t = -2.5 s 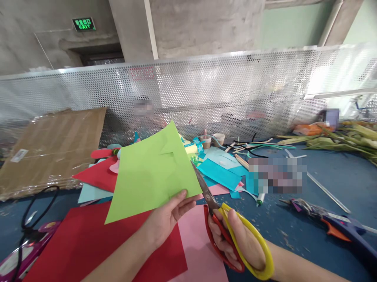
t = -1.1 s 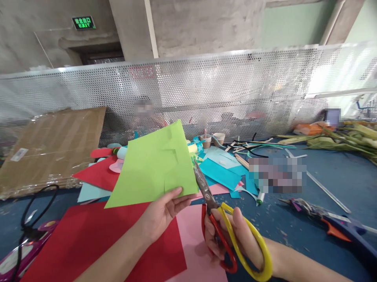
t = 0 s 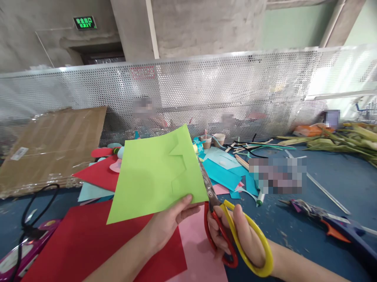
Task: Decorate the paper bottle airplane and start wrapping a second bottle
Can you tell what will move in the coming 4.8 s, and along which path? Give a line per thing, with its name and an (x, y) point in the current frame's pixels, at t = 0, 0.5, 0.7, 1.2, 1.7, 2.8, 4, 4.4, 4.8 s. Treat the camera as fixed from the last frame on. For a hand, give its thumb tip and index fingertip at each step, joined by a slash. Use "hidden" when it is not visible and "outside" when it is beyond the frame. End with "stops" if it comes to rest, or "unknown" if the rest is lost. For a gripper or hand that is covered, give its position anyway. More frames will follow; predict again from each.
large lime green paper sheet: (158, 174) (158, 174) (157, 175) (157, 175) (173, 167) (183, 178) (183, 198) (184, 199) (186, 201)
red and yellow handled scissors: (223, 216) (223, 217) (222, 217) (222, 216) (226, 209) (225, 212) (229, 223) stops
left hand: (192, 195)/(194, 191) (193, 195)/(195, 190) (193, 195)/(195, 190) (193, 194)/(197, 191) (190, 191)/(202, 204) (170, 154)/(173, 141) (173, 171)/(168, 171) (175, 172)/(173, 171) (174, 172)/(173, 170)
right hand: (233, 200)/(214, 230) (229, 200)/(214, 229) (230, 199)/(214, 228) (228, 201)/(216, 227) (237, 196)/(217, 222) (229, 223)/(221, 232) (244, 217)/(226, 247) (241, 217)/(226, 248) (238, 221)/(227, 245)

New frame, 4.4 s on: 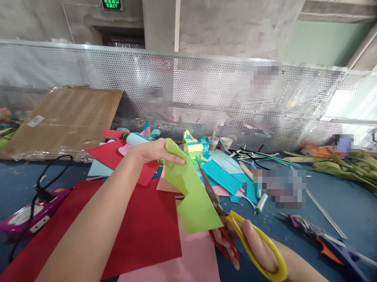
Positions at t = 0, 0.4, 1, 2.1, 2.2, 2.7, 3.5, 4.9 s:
large lime green paper sheet: (190, 190) (191, 193) (192, 191) (194, 193) (195, 196) (196, 197) (198, 199) (194, 190)
left hand: (185, 164)/(183, 163) (184, 164)/(182, 162) (184, 163)/(182, 162) (185, 168)/(187, 167) (187, 171)/(188, 171) (188, 172)/(190, 170) (186, 174)/(189, 172) (184, 170)/(186, 166)
right hand: (245, 216)/(222, 242) (240, 219)/(223, 240) (243, 223)/(226, 240) (243, 226)/(221, 248) (242, 230)/(223, 253) (239, 228)/(224, 253) (247, 226)/(234, 259) (247, 235)/(231, 257)

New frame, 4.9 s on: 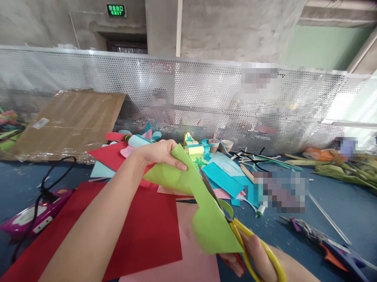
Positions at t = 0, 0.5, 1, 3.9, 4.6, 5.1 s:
large lime green paper sheet: (194, 192) (195, 193) (195, 193) (199, 205) (199, 204) (202, 206)
left hand: (185, 173)/(187, 169) (186, 182)/(194, 175) (188, 180)/(190, 177) (198, 193)/(205, 189) (198, 196)/(206, 190) (205, 201)/(211, 196)
right hand: (248, 238)/(232, 260) (244, 236)/(233, 266) (250, 232)/(230, 263) (242, 225)/(210, 217) unknown

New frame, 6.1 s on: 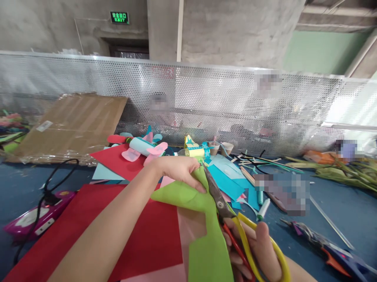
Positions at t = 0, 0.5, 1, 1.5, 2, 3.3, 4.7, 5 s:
large lime green paper sheet: (199, 205) (200, 205) (189, 178) (186, 162) (170, 166) (205, 222) (217, 242) (216, 240)
red and yellow handled scissors: (233, 222) (235, 220) (259, 186) (267, 184) (246, 180) (246, 191) stops
notched lime green paper offcut: hidden hidden (231, 201) (243, 163) (222, 170) stops
clear plastic bottle with green cap: hidden hidden hidden hidden (200, 163) (190, 164) (167, 202) (167, 200)
left hand: (205, 199)/(210, 197) (208, 203)/(215, 201) (203, 166)/(202, 165) (190, 137)/(188, 143) (183, 126)/(193, 142) (179, 169)/(182, 153) (203, 203)/(210, 181) (204, 201)/(214, 186)
right hand: (257, 222)/(226, 246) (258, 216)/(230, 244) (241, 187)/(245, 196) (242, 179)/(245, 179) (239, 187)/(244, 185) (226, 187)/(223, 184) (227, 185)/(228, 181) (231, 182)/(225, 175)

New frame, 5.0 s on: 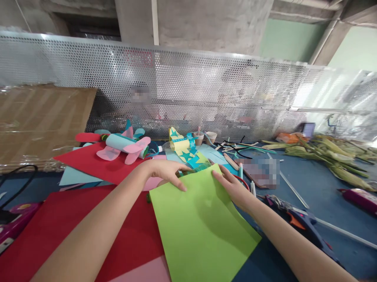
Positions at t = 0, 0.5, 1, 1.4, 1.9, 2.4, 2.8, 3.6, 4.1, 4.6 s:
large lime green paper sheet: (201, 226) (204, 225) (212, 224) (210, 225) (188, 195) (191, 230) (192, 239) (195, 249) (195, 249) (194, 244)
clear plastic bottle with green cap: (150, 197) (153, 197) (158, 199) (155, 196) (147, 180) (157, 170) (166, 161) stops
left hand: (188, 192)/(198, 176) (182, 193)/(196, 178) (188, 191)/(197, 181) (182, 191)/(194, 180) (169, 173)/(177, 159) (186, 174)/(188, 171) (170, 191)/(174, 190) (169, 196)/(175, 199) (169, 197)/(175, 199) (169, 192)/(181, 189)
right hand: (212, 171)/(208, 164) (213, 169)/(209, 169) (213, 172)/(214, 169) (212, 172)/(209, 170) (208, 182)/(207, 180) (208, 195)/(205, 192) (211, 194)/(205, 193) (220, 199)/(205, 203) (223, 201)/(204, 203) (210, 197)/(201, 194)

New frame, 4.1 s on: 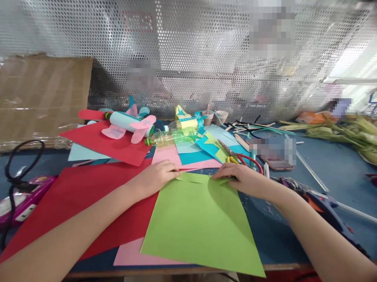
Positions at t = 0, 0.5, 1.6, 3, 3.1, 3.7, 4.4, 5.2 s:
large lime green paper sheet: (201, 221) (200, 217) (200, 218) (203, 230) (203, 231) (162, 230) (183, 162) (197, 140)
large pink paper sheet: (133, 252) (133, 252) (133, 252) (133, 252) (133, 252) (133, 252) (133, 252) (193, 214)
left hand: (175, 175)/(182, 177) (175, 171)/(187, 168) (173, 170)/(181, 173) (170, 183)/(179, 189) (169, 184)/(180, 189) (175, 167)/(183, 176) (176, 176)/(187, 172) (232, 245)/(206, 199)
right hand: (231, 181)/(211, 181) (217, 176)/(208, 173) (218, 176)/(207, 175) (220, 183)/(209, 188) (225, 183)/(210, 189) (218, 179)/(198, 169) (210, 180)/(212, 177) (231, 152)/(238, 150)

